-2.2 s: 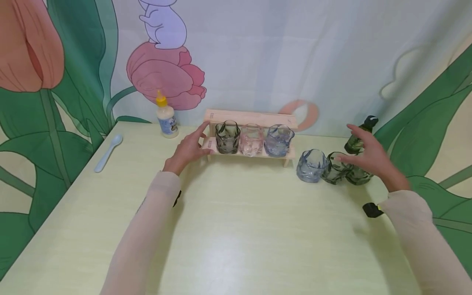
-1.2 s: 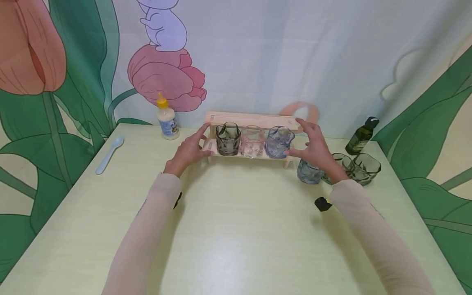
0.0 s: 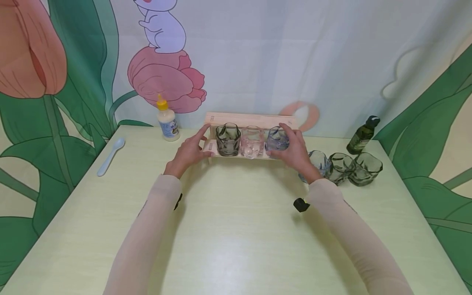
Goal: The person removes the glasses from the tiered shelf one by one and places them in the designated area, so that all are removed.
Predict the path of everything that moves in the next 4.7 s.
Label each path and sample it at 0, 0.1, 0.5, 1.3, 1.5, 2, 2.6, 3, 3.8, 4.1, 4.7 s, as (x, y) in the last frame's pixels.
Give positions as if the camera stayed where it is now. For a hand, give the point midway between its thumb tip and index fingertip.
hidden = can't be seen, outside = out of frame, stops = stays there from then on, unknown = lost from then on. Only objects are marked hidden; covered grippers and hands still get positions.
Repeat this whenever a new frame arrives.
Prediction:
blue faceted glass: (278, 143) (278, 143) (277, 142) (279, 142) (282, 142) (289, 145) (300, 156) (309, 163) (319, 180) (316, 186) (315, 189)
right hand: (271, 138) (271, 138) (270, 138) (272, 137) (275, 137) (281, 140) (292, 151) (298, 158) (308, 171) (306, 177) (306, 181)

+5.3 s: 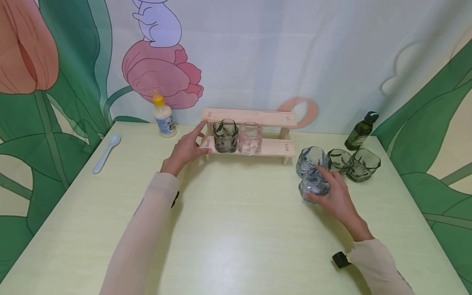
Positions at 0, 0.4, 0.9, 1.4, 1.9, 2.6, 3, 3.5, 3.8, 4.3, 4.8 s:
right hand: (305, 178) (305, 177) (307, 166) (292, 147) (267, 139) (249, 135) (245, 135) (243, 135) (243, 135) (246, 136) (253, 136)

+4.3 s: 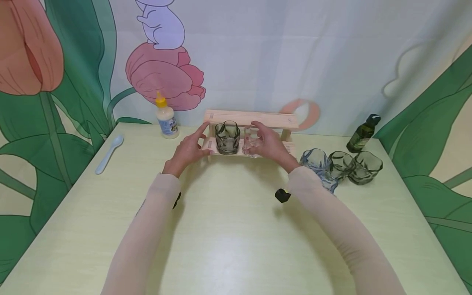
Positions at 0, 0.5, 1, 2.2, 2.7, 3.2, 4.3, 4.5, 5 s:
pink faceted glass: (253, 140) (261, 142) (274, 145) (330, 161) (349, 170) (358, 182) (347, 190) stops
right hand: (248, 137) (254, 138) (268, 140) (317, 155) (335, 163) (345, 174) (333, 183) (333, 183) (338, 181)

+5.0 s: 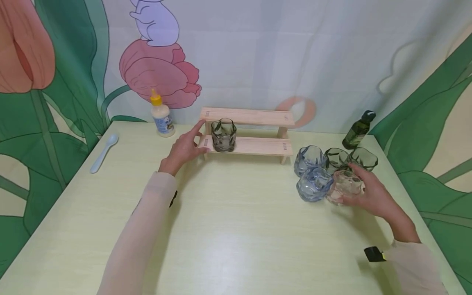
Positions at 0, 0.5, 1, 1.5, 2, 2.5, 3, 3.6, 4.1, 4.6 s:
right hand: (334, 177) (322, 153) (287, 137) (257, 134) (238, 134) (226, 135) (220, 134) (219, 134) (220, 134) (227, 134)

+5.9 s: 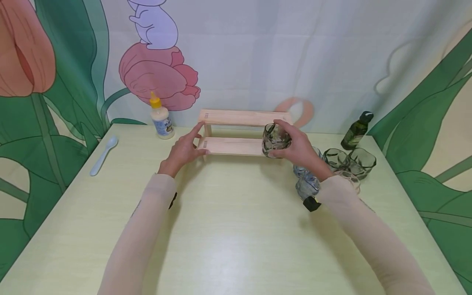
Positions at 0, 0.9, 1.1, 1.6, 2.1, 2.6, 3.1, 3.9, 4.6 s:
dark green faceted glass: (276, 140) (321, 148) (330, 150) (358, 158) (380, 171) (381, 182) (373, 189) stops
right hand: (268, 138) (311, 143) (320, 145) (346, 152) (366, 161) (367, 172) (358, 180) (356, 180) (365, 182)

